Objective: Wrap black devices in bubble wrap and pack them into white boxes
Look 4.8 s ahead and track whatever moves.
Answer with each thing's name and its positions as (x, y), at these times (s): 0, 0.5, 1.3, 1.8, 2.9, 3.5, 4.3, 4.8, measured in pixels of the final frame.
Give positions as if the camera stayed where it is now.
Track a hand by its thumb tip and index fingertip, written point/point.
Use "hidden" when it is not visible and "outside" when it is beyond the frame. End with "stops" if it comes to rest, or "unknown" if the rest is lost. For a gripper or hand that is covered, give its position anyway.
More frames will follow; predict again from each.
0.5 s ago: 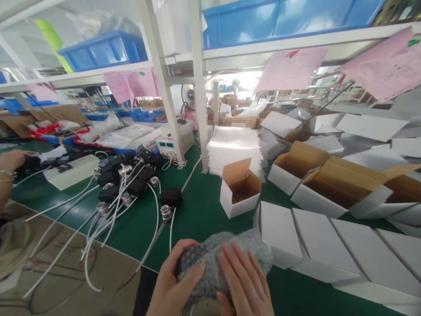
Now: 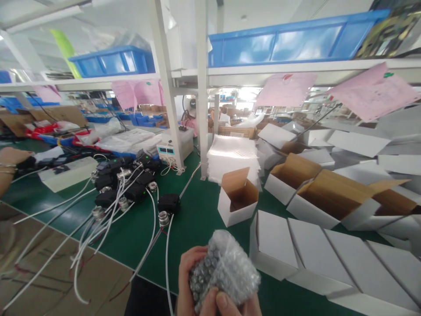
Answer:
black device with cable: (207, 274) (220, 272) (224, 284) (246, 261) (238, 221) (215, 239) (212, 251) (205, 261)
bubble wrap bag: (224, 268) (228, 265) (231, 276) (252, 257) (240, 215) (215, 237) (214, 259) (206, 267)
white cardboard box: (237, 199) (237, 199) (237, 199) (237, 199) (220, 220) (210, 233) (208, 247) (205, 254)

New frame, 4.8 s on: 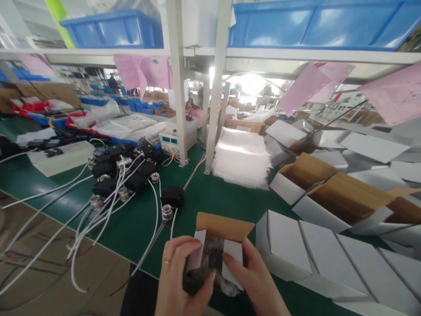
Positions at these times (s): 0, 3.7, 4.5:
white cardboard box: (217, 255) (249, 234) (249, 234)
black device with cable: (172, 198) (172, 198) (165, 246)
white cardboard box: (337, 203) (272, 173) (214, 205)
left hand: (201, 267)/(200, 249) (168, 214)/(160, 201) (163, 243)/(156, 223)
right hand: (223, 248)/(221, 235) (260, 213)/(252, 210) (199, 283)/(198, 258)

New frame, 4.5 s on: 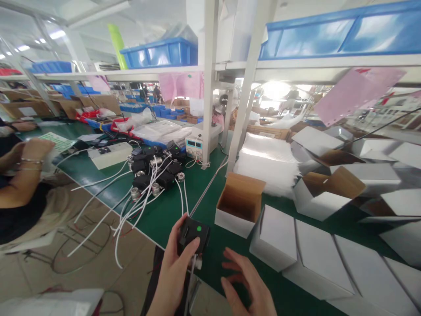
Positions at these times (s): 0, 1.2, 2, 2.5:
black device with cable: (194, 238) (239, 305) (226, 290) (226, 307)
left hand: (193, 234)/(185, 216) outside/(237, 272) (221, 285)/(218, 255) outside/(229, 270)
right hand: (226, 275)/(223, 254) (254, 301)/(241, 277) outside/(243, 290) (256, 314)/(244, 294)

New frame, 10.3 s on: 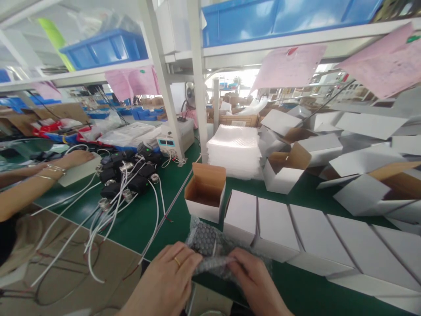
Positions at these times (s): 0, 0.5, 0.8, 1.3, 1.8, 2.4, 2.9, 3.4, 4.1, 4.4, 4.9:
black device with cable: (207, 241) (207, 252) (196, 260) (192, 266) (212, 255) (214, 228) (195, 235) (191, 230) (187, 254) (190, 253) hidden
bubble wrap bag: (224, 252) (227, 268) (214, 267) (217, 263) (222, 252) (224, 224) (195, 232) (191, 229) (187, 258) (191, 255) hidden
white cardboard box: (205, 193) (205, 193) (205, 193) (205, 193) (205, 193) (201, 202) (190, 224) (190, 226) (190, 246) (194, 247) (189, 260)
left hand: (181, 270)/(202, 264) (214, 276)/(211, 253) (200, 268)/(200, 253) (199, 264)/(194, 251) (191, 264)/(200, 241) (189, 227)/(194, 236) (176, 251)/(186, 259) (168, 258)/(177, 245) (167, 268)/(161, 253) (177, 256)/(173, 248) (179, 276)/(182, 270)
right hand: (227, 259)/(229, 276) (220, 262)/(227, 280) (238, 260)/(234, 255) (217, 293)/(214, 262) unknown

